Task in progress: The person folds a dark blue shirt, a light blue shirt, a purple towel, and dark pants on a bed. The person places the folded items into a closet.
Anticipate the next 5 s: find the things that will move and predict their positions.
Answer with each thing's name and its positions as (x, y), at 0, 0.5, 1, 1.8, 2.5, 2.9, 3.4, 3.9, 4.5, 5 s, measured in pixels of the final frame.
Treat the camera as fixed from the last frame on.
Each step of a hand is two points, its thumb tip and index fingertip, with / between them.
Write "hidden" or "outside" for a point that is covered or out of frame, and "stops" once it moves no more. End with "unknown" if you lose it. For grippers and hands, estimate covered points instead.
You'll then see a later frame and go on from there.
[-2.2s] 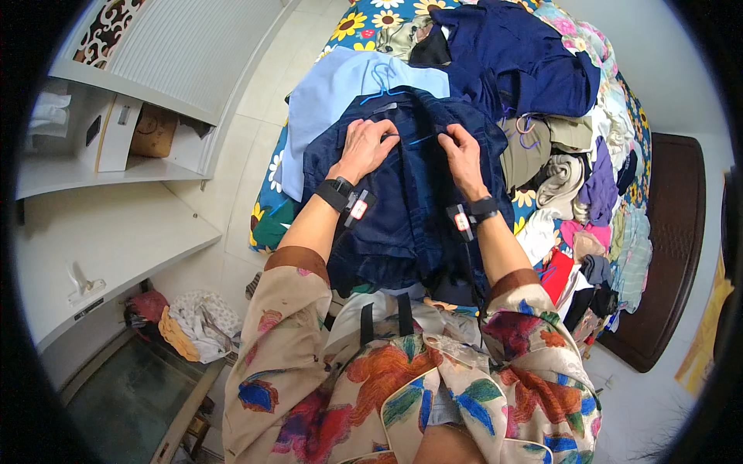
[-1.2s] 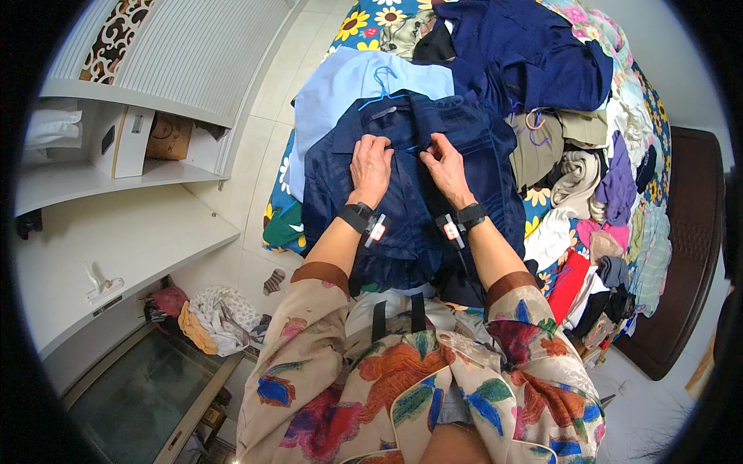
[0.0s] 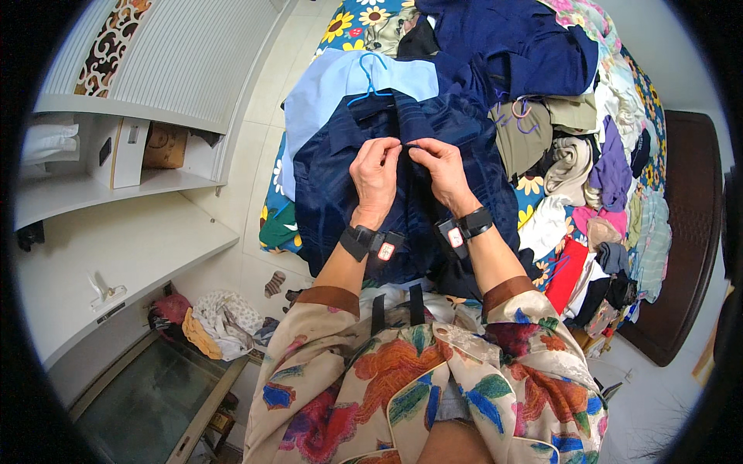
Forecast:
left hand: (397, 147)/(395, 143) (405, 163)/(405, 159) (404, 182)/(406, 177) (389, 164)/(387, 160) (399, 150)/(395, 147) (406, 162)/(403, 158) (404, 167)/(400, 160) (402, 166)/(401, 160) (403, 163)/(398, 158) (377, 162)/(372, 158)
right hand: (411, 152)/(407, 145) (421, 147)/(419, 141) (426, 149)/(427, 144) (411, 179)/(416, 168) (437, 150)/(438, 141) (438, 157)/(439, 149) (415, 165)/(415, 158) (413, 167)/(410, 161) (412, 165)/(419, 156) (434, 184)/(439, 181)

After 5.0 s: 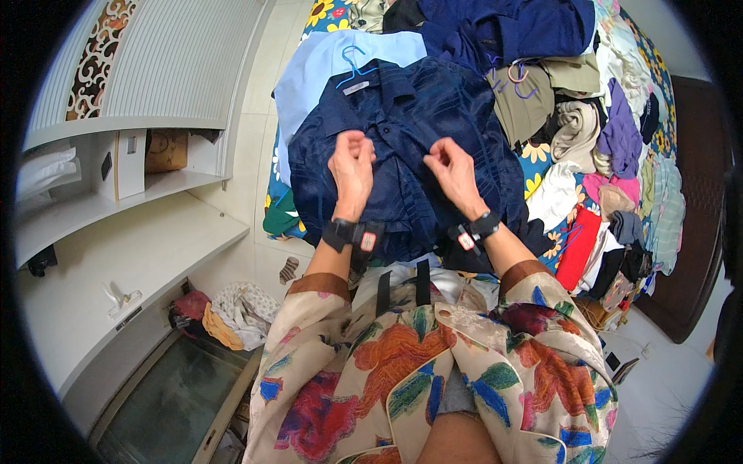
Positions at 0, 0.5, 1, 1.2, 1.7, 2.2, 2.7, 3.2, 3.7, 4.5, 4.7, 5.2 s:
left hand: (367, 141)/(362, 137) (410, 199)/(405, 194) (404, 176)/(401, 167) (403, 172)/(400, 168) (403, 176)/(403, 172) (406, 175)/(404, 172) (408, 173)/(403, 170) (410, 176)/(406, 174) (403, 179)/(398, 178) (297, 147)/(295, 141) (297, 146)/(298, 143) (327, 252)/(326, 242)
right hand: (430, 158)/(435, 154) (423, 170)/(423, 157) (419, 164)/(420, 157) (421, 164)/(420, 160) (430, 163)/(426, 156) (424, 171)/(421, 163) (418, 173)/(416, 168) (413, 178)/(413, 178) (409, 183)/(412, 183) (482, 162)/(486, 156) (497, 177)/(506, 169) (450, 220)/(459, 180)

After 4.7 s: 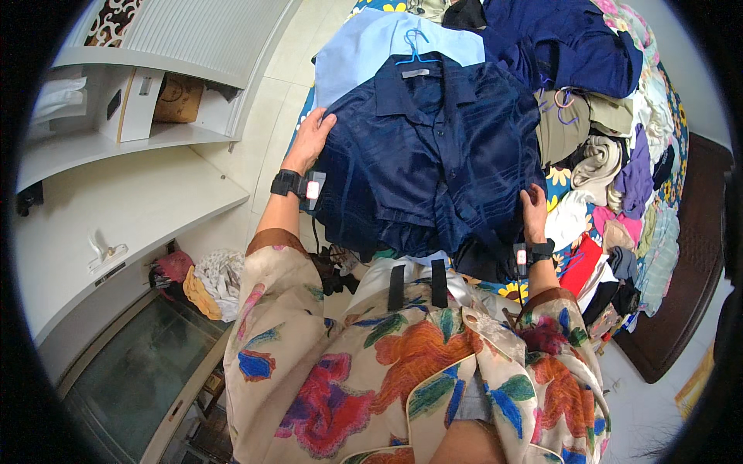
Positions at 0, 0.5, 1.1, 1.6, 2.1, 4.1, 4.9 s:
dark blue plaid shirt on a blue hanger: (431, 159) (431, 165) (441, 194) (449, 173) (453, 164) (467, 198) (568, 272)
left hand: (334, 116)/(333, 113) (340, 234)/(340, 223) (309, 272)/(315, 259) (335, 168)/(324, 153) (353, 108)/(346, 105) (400, 256)/(411, 258) (456, 308)/(454, 309)
right hand: (522, 191)/(530, 184) (474, 223)/(493, 186) (510, 212)/(510, 198) (482, 258)/(485, 258) (466, 261)/(470, 259) (527, 221)/(507, 212) (565, 293)/(534, 288)

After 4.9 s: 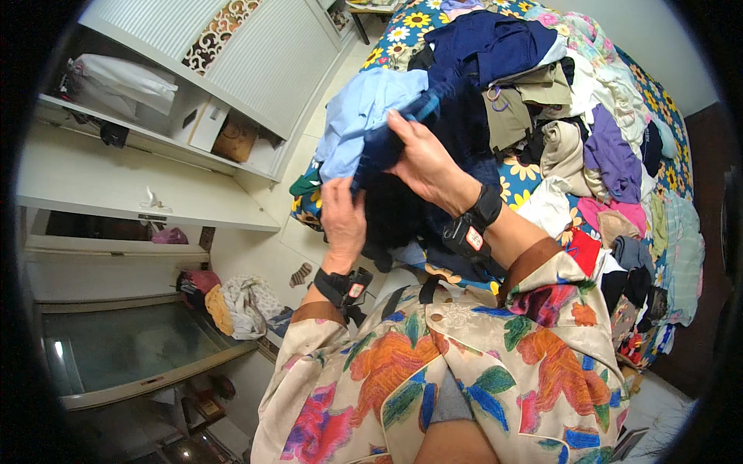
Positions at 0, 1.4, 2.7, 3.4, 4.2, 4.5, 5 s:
dark blue plaid shirt on a blue hanger: (430, 133) (165, 380) (178, 417) (186, 399) (184, 416) (181, 408) (174, 401)
right hand: (391, 113)/(373, 121) (174, 158)/(170, 171) (153, 172)/(157, 180) (177, 167)/(180, 178) (195, 219)/(196, 221) (205, 200)/(199, 199) (231, 206)/(217, 207)

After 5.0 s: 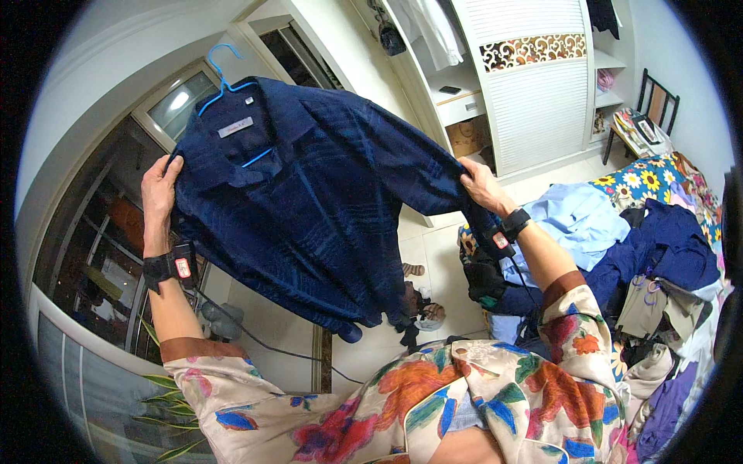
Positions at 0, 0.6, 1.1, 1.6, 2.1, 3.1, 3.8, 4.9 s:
dark blue plaid shirt on a blue hanger: (298, 209) (283, 165) (287, 180) (279, 179) (291, 183) (308, 161) (400, 110) (610, 272)
left hand: (179, 158)/(181, 157) (153, 105)/(148, 102) (153, 107)/(155, 108) (148, 116)/(145, 115) (163, 106)/(162, 103) (203, 92)/(208, 93) (310, 42)/(321, 41) (687, 242)/(683, 238)
right hand: (464, 175)/(455, 167) (487, 132)/(483, 129) (508, 106)/(502, 111) (493, 124)/(493, 122) (510, 131)/(508, 128) (508, 158)/(506, 150) (495, 220)/(491, 213) (611, 311)/(615, 306)

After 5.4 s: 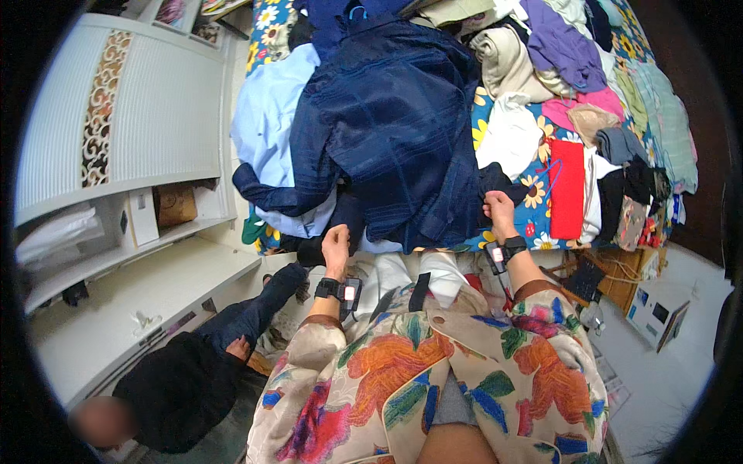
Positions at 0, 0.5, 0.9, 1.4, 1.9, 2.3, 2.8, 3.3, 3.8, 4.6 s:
dark blue plaid shirt on a blue hanger: (392, 130) (393, 132) (390, 140) (398, 144) (402, 157) (401, 153) (391, 156) (394, 156) (392, 156) (403, 155)
left hand: (345, 225)/(346, 225) (373, 221)/(369, 221) (376, 237)/(384, 234) (399, 246)/(403, 240) (393, 255)/(399, 250) (390, 259)/(396, 260) (369, 262)/(378, 259) (364, 266)/(369, 262) (360, 265)/(365, 259) (355, 269)/(361, 265)
right hand: (486, 195)/(484, 194) (458, 192)/(480, 183) (491, 192)/(489, 191) (445, 203)/(447, 201) (523, 194)/(525, 197) (512, 188)/(515, 181) (404, 175)/(416, 170) (431, 174)/(434, 166) (440, 152)/(450, 149) (510, 170)/(510, 170)

